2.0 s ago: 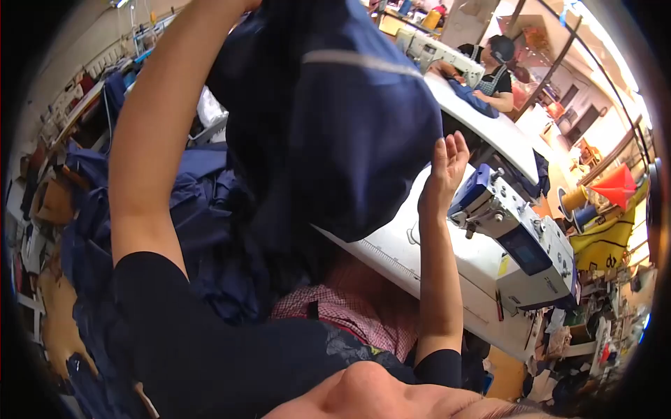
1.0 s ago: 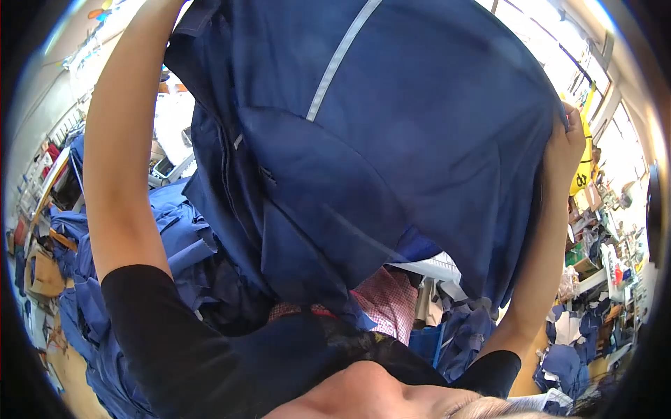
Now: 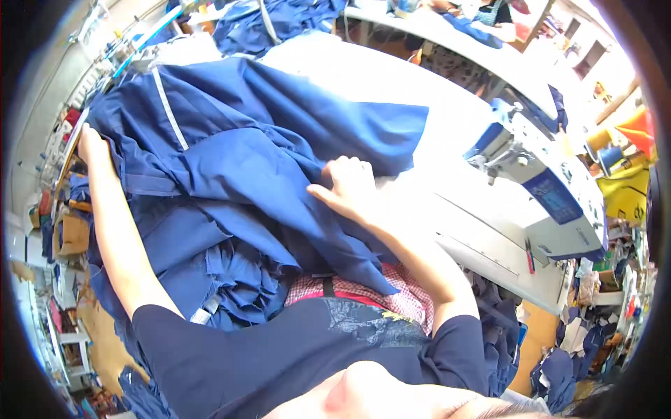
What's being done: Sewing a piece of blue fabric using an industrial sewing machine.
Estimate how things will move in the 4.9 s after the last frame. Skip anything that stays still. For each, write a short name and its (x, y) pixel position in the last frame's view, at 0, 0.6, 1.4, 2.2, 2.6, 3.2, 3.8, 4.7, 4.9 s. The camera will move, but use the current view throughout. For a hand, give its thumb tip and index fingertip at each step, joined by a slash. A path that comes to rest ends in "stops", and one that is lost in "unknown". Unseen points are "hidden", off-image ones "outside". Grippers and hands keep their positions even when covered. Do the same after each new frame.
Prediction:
navy blue jacket with reflective stripe: (257, 162) (270, 195) (367, 226) (391, 224) (404, 220) (410, 249) (406, 232) (396, 229) (396, 229)
left hand: (86, 121)/(85, 123) (324, 169)/(330, 172) (416, 189)/(430, 174) (442, 187)/(432, 179) (444, 184)/(433, 177) (437, 205)/(450, 197) (438, 217)/(447, 186) (430, 214)/(438, 187) (429, 216)/(437, 189)
right hand: (311, 187)/(324, 175) (295, 234)/(311, 206) (490, 259)/(491, 249) (441, 208)/(448, 187) (447, 230)/(453, 204) (440, 217)/(444, 194) (442, 218)/(454, 202) stops

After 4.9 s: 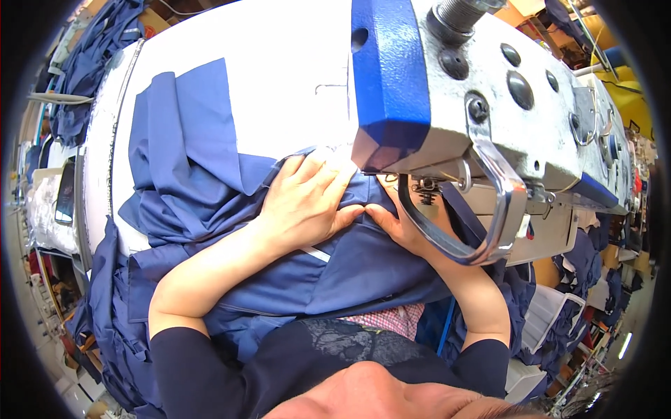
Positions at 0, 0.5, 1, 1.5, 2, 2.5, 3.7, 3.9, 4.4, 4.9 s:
navy blue jacket with reflective stripe: (309, 262) (300, 260) (305, 263) (309, 266) (302, 268) (302, 253) (311, 261) (310, 257) (309, 269) (318, 276)
left hand: (351, 214)/(347, 168) (355, 209)/(350, 162) (350, 209)/(344, 169) (349, 214)/(365, 175) (346, 213)/(356, 176) (338, 197)/(349, 169) (347, 203)/(362, 190) (351, 187)/(354, 181) (351, 203)/(370, 192) (346, 220)/(370, 199)
right hand: (366, 211)/(380, 179) (367, 210)/(380, 177) (379, 200)/(382, 179) (384, 215)/(374, 197) (378, 217)/(370, 197) (387, 214)/(379, 192) (402, 199)/(414, 174) (381, 180)/(374, 172) (365, 205)/(357, 201) (425, 206)/(430, 185)

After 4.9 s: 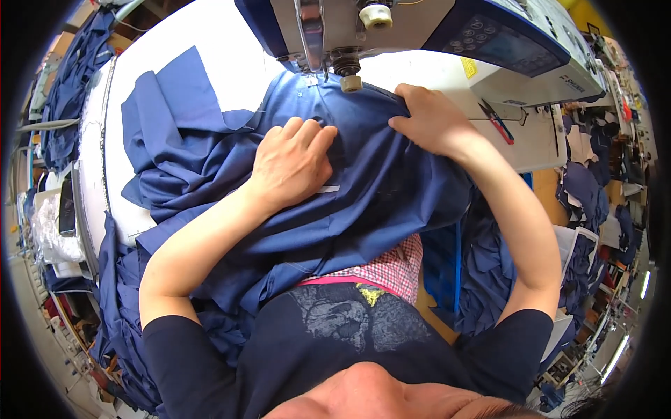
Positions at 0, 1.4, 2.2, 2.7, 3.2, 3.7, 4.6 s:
navy blue jacket with reflective stripe: (299, 215) (292, 220) (299, 194) (293, 202) (294, 204) (287, 201) (278, 189)
left hand: (315, 154)/(331, 129) (322, 160)/(339, 127) (290, 134)/(296, 122) (300, 134)/(314, 104) (312, 152)/(310, 115) (308, 145)/(308, 112) (303, 129)/(304, 100)
right hand: (388, 125)/(391, 110) (343, 146)/(336, 148) (324, 144)/(321, 119) (325, 157)/(321, 119) (331, 159)/(323, 122) (331, 158)/(322, 121) (330, 143)/(324, 115)

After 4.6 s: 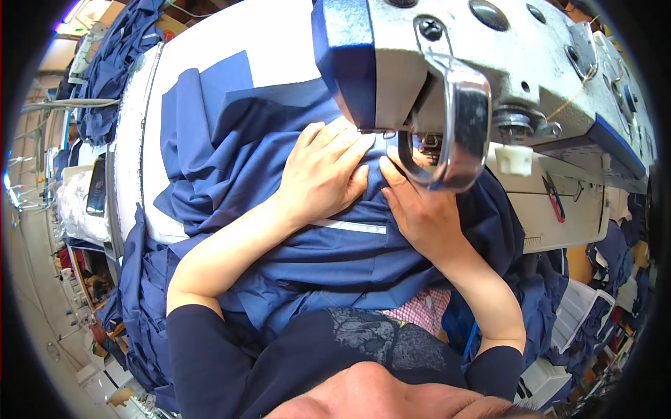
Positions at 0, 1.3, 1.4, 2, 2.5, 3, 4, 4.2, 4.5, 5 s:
navy blue jacket with reflective stripe: (325, 230) (345, 246) (345, 243) (341, 236) (348, 248) (341, 246) (347, 253) (358, 250) (358, 256) (359, 244)
left hand: (361, 170)/(367, 139) (359, 198)/(366, 154) (360, 194)/(366, 151) (357, 183)/(372, 141) (363, 205)/(372, 159) (365, 200)/(372, 156) (373, 198)/(385, 161) (375, 195)/(383, 176) (374, 203)/(389, 187) (368, 193)/(385, 171)
right hand: (387, 192)/(386, 163) (395, 190)/(395, 171) (394, 186)/(395, 166) (396, 204)/(389, 180) (404, 204)/(392, 179) (406, 200)/(394, 176) (430, 155)/(460, 112) (412, 161)/(438, 127) (414, 149)/(415, 128) (397, 170)/(396, 158)

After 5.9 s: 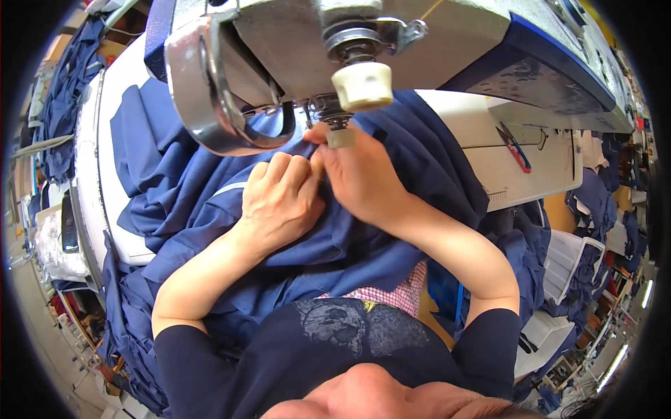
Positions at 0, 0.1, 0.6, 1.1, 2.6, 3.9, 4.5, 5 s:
navy blue jacket with reflective stripe: (320, 233) (319, 233) (289, 204) (282, 200) (293, 223) (308, 237) stops
left hand: (308, 194)/(323, 152) (303, 191)/(322, 155) (280, 151)/(262, 105) (249, 149)/(253, 105) (304, 178)/(300, 133) (307, 184)/(323, 149) (309, 182)/(324, 152) (311, 184)/(321, 156)
right hand: (321, 164)/(315, 148) (322, 154)/(323, 137) (327, 161)/(331, 135) (328, 156)/(313, 125) (344, 168)/(325, 147) (340, 183)/(329, 165) (344, 164)/(351, 125) (336, 148)/(342, 142)

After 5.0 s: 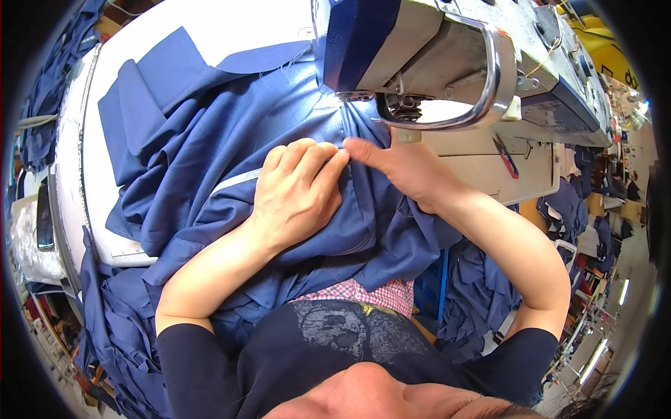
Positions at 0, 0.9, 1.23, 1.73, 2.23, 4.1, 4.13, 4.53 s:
navy blue jacket with reflective stripe: (320, 236) (322, 236) (324, 235) (331, 233) (333, 237) (308, 218) (309, 217) (304, 209)
left hand: (325, 181)/(342, 154) (320, 183)/(346, 154) (318, 182)/(348, 153) (330, 186)/(349, 154) (316, 194)/(342, 159) (307, 171)/(317, 140) (307, 171)/(318, 139) (301, 158)/(314, 129)
right hand: (358, 147)/(359, 142) (368, 164)/(376, 165) (355, 162)/(351, 171) (407, 133)/(409, 113) (356, 142)/(355, 135) (356, 180)/(348, 162) (356, 178)/(349, 161) (346, 174)/(341, 150)

